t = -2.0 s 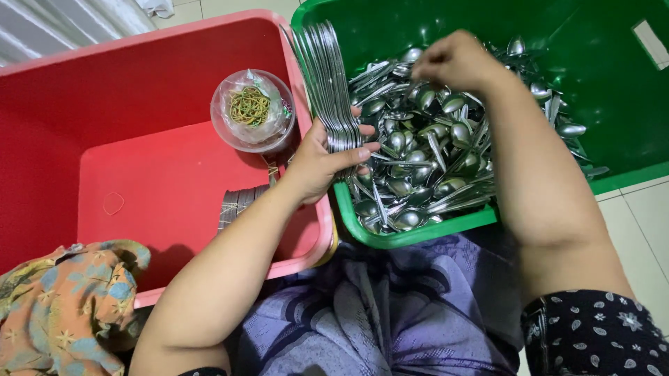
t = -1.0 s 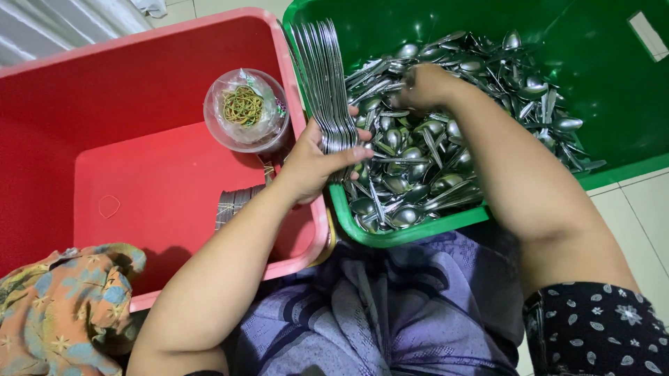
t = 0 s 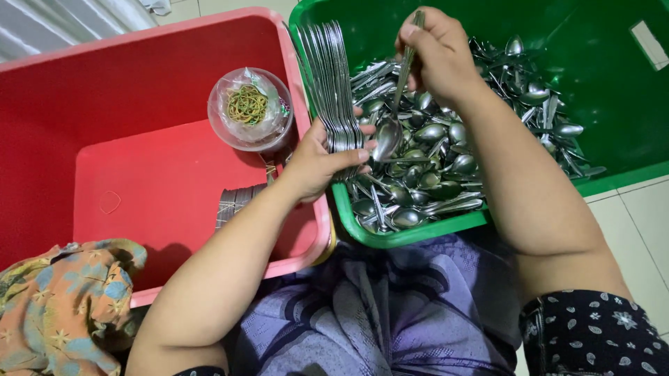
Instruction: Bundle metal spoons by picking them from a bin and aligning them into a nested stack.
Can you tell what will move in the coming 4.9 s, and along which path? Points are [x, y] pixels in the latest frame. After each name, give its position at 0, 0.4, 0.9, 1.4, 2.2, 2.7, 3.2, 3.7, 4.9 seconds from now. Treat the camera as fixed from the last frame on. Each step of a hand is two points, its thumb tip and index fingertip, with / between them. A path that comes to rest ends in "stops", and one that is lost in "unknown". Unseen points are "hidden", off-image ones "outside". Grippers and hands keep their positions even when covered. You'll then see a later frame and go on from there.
nested stack of metal spoons: [334, 101] [336, 101] [329, 101] [333, 102] [335, 103] [335, 102] [339, 102] [336, 104] [321, 104]
left hand: [362, 157]/[356, 111] [361, 158]/[356, 112] [365, 146]/[353, 111] [367, 155]/[356, 113] [360, 156]/[356, 114] [361, 151]/[357, 112] [371, 147]/[360, 112] [367, 147]/[357, 115] [355, 154]/[349, 119]
right hand: [408, 30]/[403, 43] [398, 21]/[377, 23] [356, 127]/[360, 126] [352, 133]/[346, 137] [368, 53]/[360, 60] [356, 103]/[357, 109] [365, 151]/[364, 146] [370, 154]/[370, 153] [353, 105]/[334, 61]

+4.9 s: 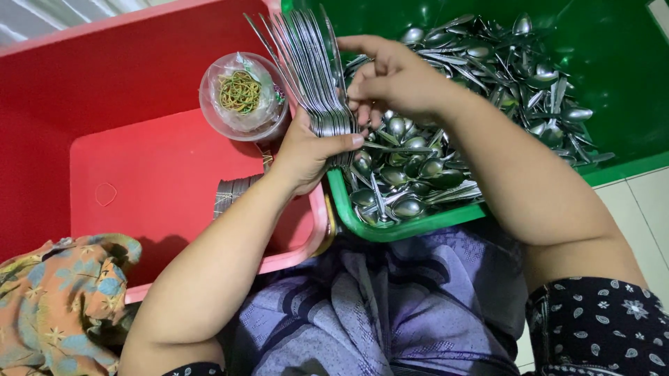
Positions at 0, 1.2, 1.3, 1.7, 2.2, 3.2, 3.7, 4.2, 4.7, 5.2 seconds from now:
nested stack of metal spoons: [319, 90] [325, 85] [327, 87] [332, 90] [334, 89] [323, 89] [320, 89] [321, 90] [321, 92] [326, 97]
metal spoon: hidden [395, 86] [385, 89] [353, 88] hidden hidden hidden hidden hidden hidden
metal spoon: hidden hidden hidden hidden hidden [394, 57] [342, 81] hidden hidden hidden
left hand: [356, 143]/[350, 106] [358, 148]/[346, 97] [359, 150]/[352, 100] [362, 146]/[348, 105] [370, 144]/[350, 110] [355, 141]/[347, 102] [358, 139]/[352, 97] [360, 132]/[342, 105] [361, 138]/[347, 105] [354, 145]/[352, 104]
right hand: [353, 91]/[333, 42] [390, 10]/[373, 4] [383, 17]/[365, 6] [373, 14]/[347, 16] [376, 138]/[383, 135] [394, 41]/[382, 35] [342, 71]/[341, 46] [373, 126]/[380, 116] [371, 109]/[382, 104] [384, 17]/[372, 20]

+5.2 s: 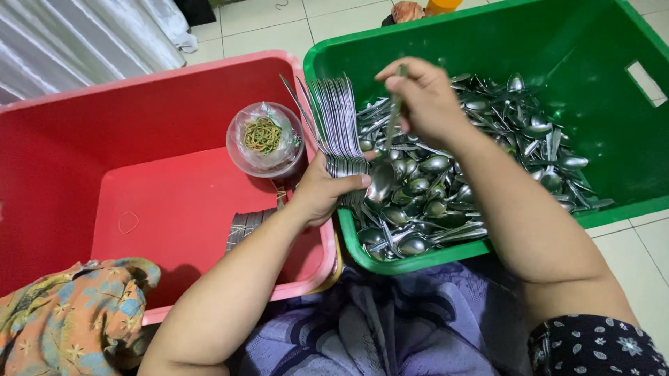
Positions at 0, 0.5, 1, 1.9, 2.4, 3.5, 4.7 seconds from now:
metal spoon: [390, 136] [367, 141] [372, 135] hidden hidden hidden hidden
left hand: [362, 183]/[361, 148] [376, 187]/[359, 154] [379, 193]/[365, 156] [379, 197]/[368, 157] [370, 174]/[360, 139] [362, 173]/[351, 142] [372, 208]/[382, 171]
right hand: [390, 78]/[379, 80] [354, 109]/[366, 89] [365, 110]/[369, 77] [365, 88]/[364, 94] [397, 165]/[400, 154] [387, 142]/[370, 133] [332, 108]/[314, 75]

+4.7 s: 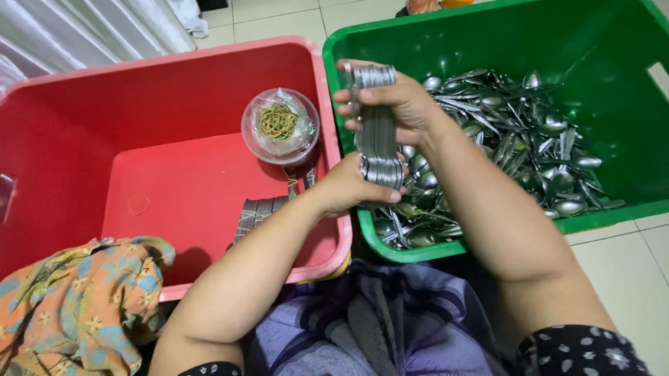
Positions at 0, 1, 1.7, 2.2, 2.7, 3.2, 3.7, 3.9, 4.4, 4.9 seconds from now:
nested stack of metal spoons: [376, 132] [363, 120] [367, 122] stops
left hand: [392, 199]/[403, 163] [384, 181]/[384, 139] [383, 186]/[392, 139] [386, 183]/[390, 137] [382, 180]/[385, 134] [381, 177]/[383, 133] [383, 178]/[383, 129] [382, 177]/[383, 130] [383, 175]/[385, 143] [382, 176]/[381, 131]
right hand: [361, 97]/[341, 63] [386, 71]/[373, 68] [385, 85]/[385, 76] [389, 83]/[387, 74] [378, 93]/[376, 81] [377, 91]/[378, 80] [392, 85]/[385, 71] [378, 88]/[376, 78] [377, 93]/[380, 80] [378, 95]/[384, 79]

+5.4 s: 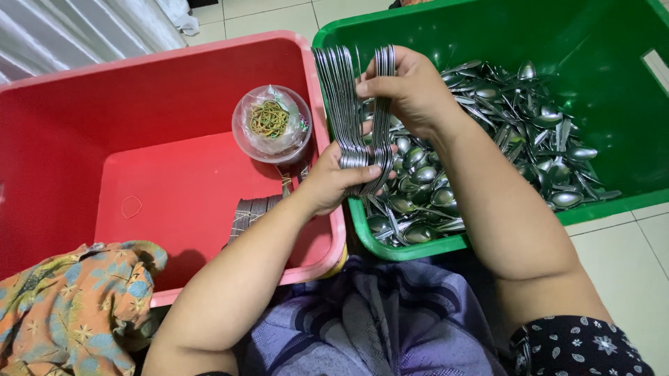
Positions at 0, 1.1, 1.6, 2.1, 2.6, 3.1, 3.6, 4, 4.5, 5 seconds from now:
nested stack of metal spoons: [360, 121] [360, 122] [361, 121] [363, 123] [364, 122] [367, 123] [368, 124] [368, 125] [371, 126] [373, 127]
left hand: [374, 173]/[371, 123] [377, 172]/[380, 130] [374, 167]/[373, 125] [377, 169]/[374, 123] [368, 148]/[377, 136] [370, 153]/[374, 126] [366, 146]/[376, 127] [367, 145]/[380, 136] [370, 149]/[380, 148] [387, 185]/[391, 158]
right hand: [365, 91]/[371, 76] [363, 84]/[360, 73] [372, 83]/[368, 73] [358, 85]/[358, 76] [360, 85]/[361, 74] [357, 87]/[357, 74] [357, 87]/[358, 75] [361, 88]/[363, 76] [357, 95]/[365, 81] [357, 86]/[355, 66]

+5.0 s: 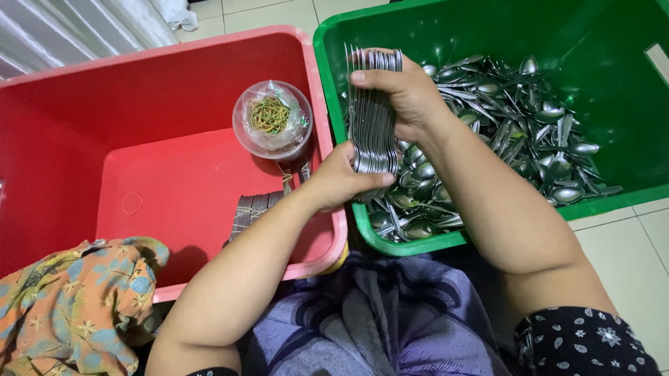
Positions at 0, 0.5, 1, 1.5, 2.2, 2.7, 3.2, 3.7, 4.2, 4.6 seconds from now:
nested stack of metal spoons: [373, 123] [373, 122] [377, 119] [315, 137] [259, 137] [247, 137] [244, 128] [232, 120] [306, 152] [320, 117]
yellow-green rubber band: hidden hidden hidden hidden hidden hidden hidden [263, 70] [303, 87] [314, 120]
left hand: [387, 181]/[391, 154] [387, 194]/[394, 159] [389, 190]/[395, 160] [338, 202]/[340, 166] [302, 189]/[300, 152] [290, 182]/[286, 149] [288, 175]/[284, 142] [274, 165]/[270, 130] [321, 220]/[324, 190] [351, 155]/[349, 147]
right hand: [357, 82]/[354, 61] [396, 31]/[331, 35] [389, 27]/[364, 71] [340, 30]/[285, 89] [234, 96]/[239, 107] [258, 82]/[258, 93] [269, 92]/[263, 99] [278, 62]/[273, 42] [288, 110]/[284, 67] [332, 124]/[345, 130]

